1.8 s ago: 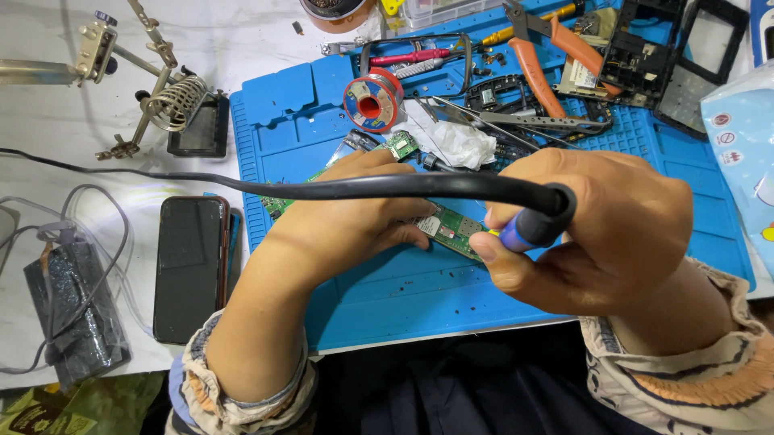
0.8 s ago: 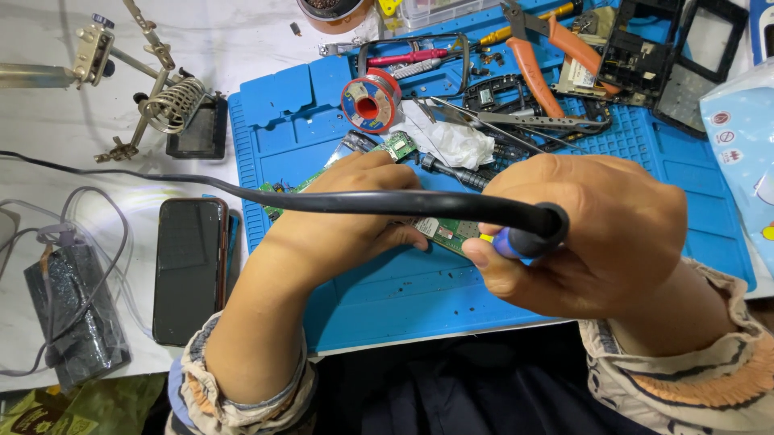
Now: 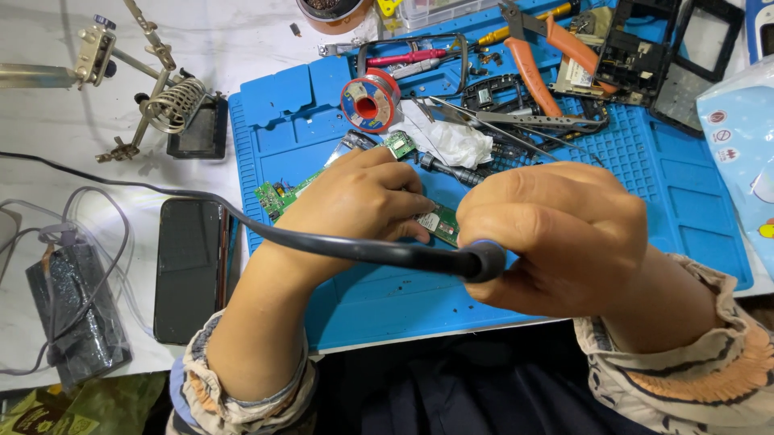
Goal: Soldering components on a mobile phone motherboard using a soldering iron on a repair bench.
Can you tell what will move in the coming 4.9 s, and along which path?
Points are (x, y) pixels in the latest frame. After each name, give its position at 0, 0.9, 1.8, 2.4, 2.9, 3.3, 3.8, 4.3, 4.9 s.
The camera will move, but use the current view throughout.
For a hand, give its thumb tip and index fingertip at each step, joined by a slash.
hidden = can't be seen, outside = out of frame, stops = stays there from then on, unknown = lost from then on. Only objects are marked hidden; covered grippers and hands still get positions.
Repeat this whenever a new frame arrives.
blue and yellow soldering iron: (490, 251) (494, 257) (547, 181) (513, 217) (505, 231) (508, 239) (510, 236) (493, 245) (463, 268)
small green phone motherboard with white label: (433, 221) (444, 208) (444, 222) (438, 220) (438, 222) (438, 228) (436, 236) (438, 220) (437, 222)
left hand: (430, 236)/(432, 212) (449, 211)/(429, 200) (438, 244)/(434, 211) (437, 239)/(429, 214) (432, 238)/(423, 207) (433, 242)/(414, 205) (434, 244)/(418, 209) (439, 239)/(429, 212) (436, 238)/(425, 209)
right hand: (462, 253)/(472, 240) (459, 254)/(485, 241) (500, 159)/(540, 161) (473, 197)/(512, 206) (471, 213)/(503, 217) (470, 215)/(506, 223) (470, 212)/(500, 223) (462, 253)/(478, 229) (440, 266)/(458, 246)

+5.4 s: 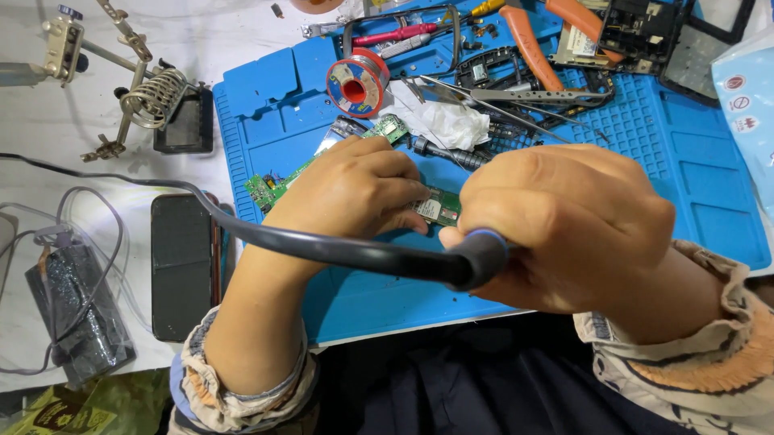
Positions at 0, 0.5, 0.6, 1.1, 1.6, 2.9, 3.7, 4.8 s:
blue and yellow soldering iron: (485, 239) (502, 263) (498, 260) (479, 256) (456, 275) (502, 265) (511, 142) (530, 144)
left hand: (433, 229)/(424, 198) (433, 228)/(426, 195) (433, 228)/(426, 195) (433, 228)/(425, 194) (428, 224)/(420, 195) (427, 226)/(422, 197) (426, 236)/(424, 201) (427, 205)/(418, 196)
right hand: (449, 237)/(465, 221) (456, 251)/(482, 244) (453, 250)/(483, 240) (446, 255)/(469, 241) (428, 254)/(452, 246) (458, 248)/(482, 240) (473, 121)/(512, 130) (482, 128)/(528, 118)

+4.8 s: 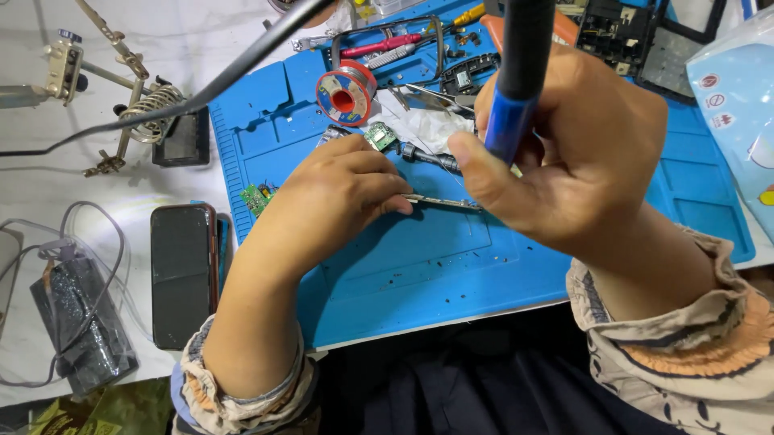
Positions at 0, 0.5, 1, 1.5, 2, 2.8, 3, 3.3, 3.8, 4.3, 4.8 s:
blue and yellow soldering iron: (501, 145) (510, 106) (511, 97) (486, 141) (481, 203) (473, 102) (472, 104) (474, 108) (480, 97) (446, 111) (451, 110)
small green phone motherboard with white label: (423, 199) (421, 209) (419, 214) (418, 219) (416, 215) (408, 228) (409, 230) (407, 231) (406, 233) (390, 229) (390, 229)
left hand: (414, 207)/(406, 199) (410, 228)/(415, 208) (409, 239)/(414, 214) (408, 241)/(413, 219) (411, 231)/(413, 213) (394, 259)/(401, 221) (389, 261)/(405, 221) (391, 263)/(400, 225) (394, 263)/(389, 215) (394, 219)/(363, 219) (388, 220)/(356, 220)
right hand: (455, 131)/(497, 121) (471, 72)/(510, 77) (475, 66)/(509, 54) (440, 127)/(483, 125) (435, 195)/(491, 181) (444, 56)/(457, 46) (443, 53)/(449, 55) (448, 58)/(440, 67) (447, 80)/(467, 50) (431, 105)/(467, 58) (437, 87)/(491, 44)

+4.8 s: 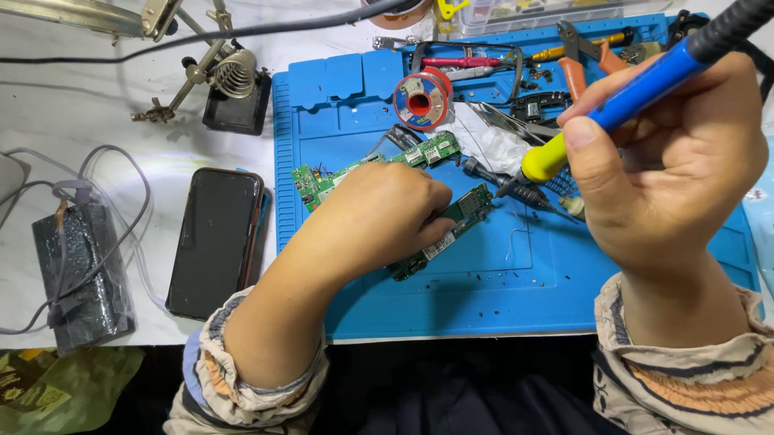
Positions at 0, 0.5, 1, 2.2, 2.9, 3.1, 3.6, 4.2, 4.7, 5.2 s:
blue and yellow soldering iron: (580, 132) (571, 129) (576, 135) (579, 136) (558, 126) (551, 124) (575, 125) (572, 118) (572, 122) (565, 141)
small green phone motherboard with white label: (443, 233) (444, 235) (444, 235) (463, 225) (476, 217) (478, 217) (461, 226) (451, 231) (450, 233) (482, 237)
left hand: (442, 224)/(411, 219) (446, 226)/(416, 223) (445, 227)/(414, 222) (454, 234)/(431, 229) (455, 232)/(438, 234) (455, 228)/(438, 235) (449, 234)/(423, 231) (449, 228)/(421, 225) (449, 228)/(419, 225) (464, 245)/(442, 251)
right hand: (575, 108)/(641, 82) (563, 104)/(622, 88) (568, 109)/(639, 85) (570, 109)/(639, 81) (534, 102)/(610, 76) (525, 100)/(601, 82) (563, 98)/(634, 77) (564, 90)/(637, 70) (562, 97)/(639, 84) (530, 121)/(608, 112)

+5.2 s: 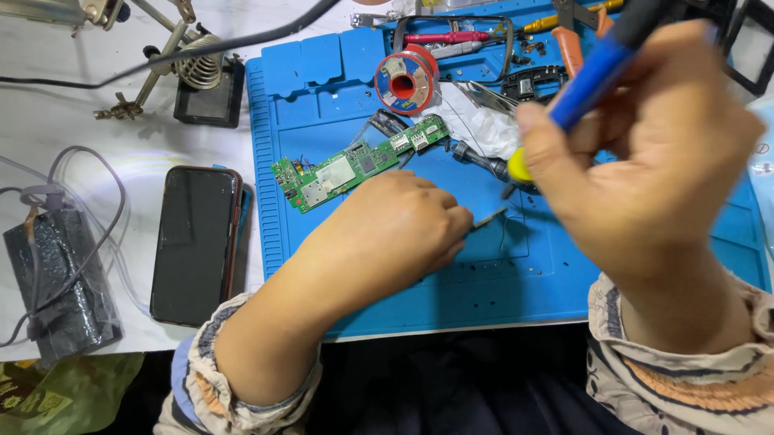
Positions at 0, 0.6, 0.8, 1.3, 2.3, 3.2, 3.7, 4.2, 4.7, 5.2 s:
blue and yellow soldering iron: (558, 122) (558, 142) (543, 140) (529, 143) (500, 162) (531, 118) (505, 178) (553, 165) (565, 153) (563, 149)
small green phone motherboard with white label: (473, 227) (434, 232) (434, 232) (427, 226) (423, 223) (422, 220) (427, 215) (433, 216) (433, 205) (437, 205)
left hand: (455, 237)/(431, 245) (434, 219)/(401, 216) (433, 218)/(398, 215) (430, 204)/(396, 208) (431, 202)/(390, 201) (426, 197)/(386, 203) (431, 215)/(406, 199) (432, 221)/(403, 207) (424, 216)/(398, 206) (426, 216)/(406, 208)
right hand: (519, 101)/(605, 87) (538, 114)/(570, 123) (517, 118)/(580, 102) (506, 123)/(558, 105) (479, 155)/(498, 133) (504, 106)/(536, 73) (481, 171)/(508, 159) (521, 141)/(575, 140) (545, 122)/(603, 125) (542, 120)/(602, 118)

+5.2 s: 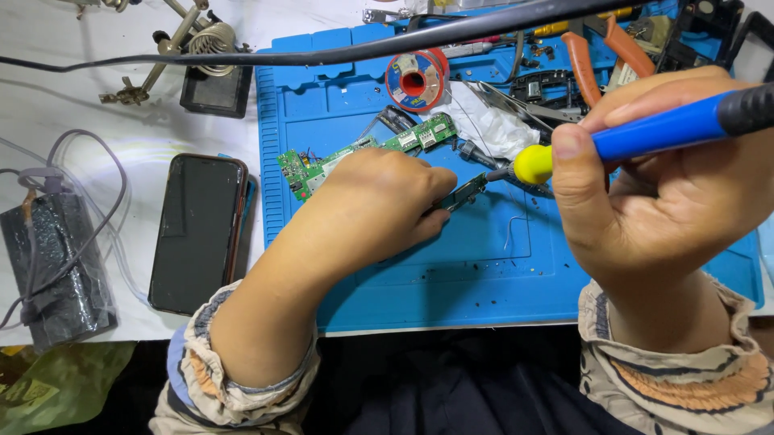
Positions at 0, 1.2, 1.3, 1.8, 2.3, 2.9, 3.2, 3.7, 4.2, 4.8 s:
blue and yellow soldering iron: (584, 149) (601, 122) (591, 124) (588, 130) (587, 129) (598, 144) (591, 146) (590, 150) (572, 137) (569, 151)
small green phone motherboard with white label: (446, 203) (437, 217) (436, 216) (448, 205) (452, 203) (456, 202) (451, 203) stops
right hand: (565, 119)/(624, 120) (571, 95)/(617, 103) (564, 99)/(602, 106) (565, 95)/(607, 106) (561, 95)/(598, 102) (576, 108)/(619, 117) (564, 111)/(614, 125) (564, 119)/(611, 129) (553, 100)/(591, 111) (549, 130)/(567, 130)

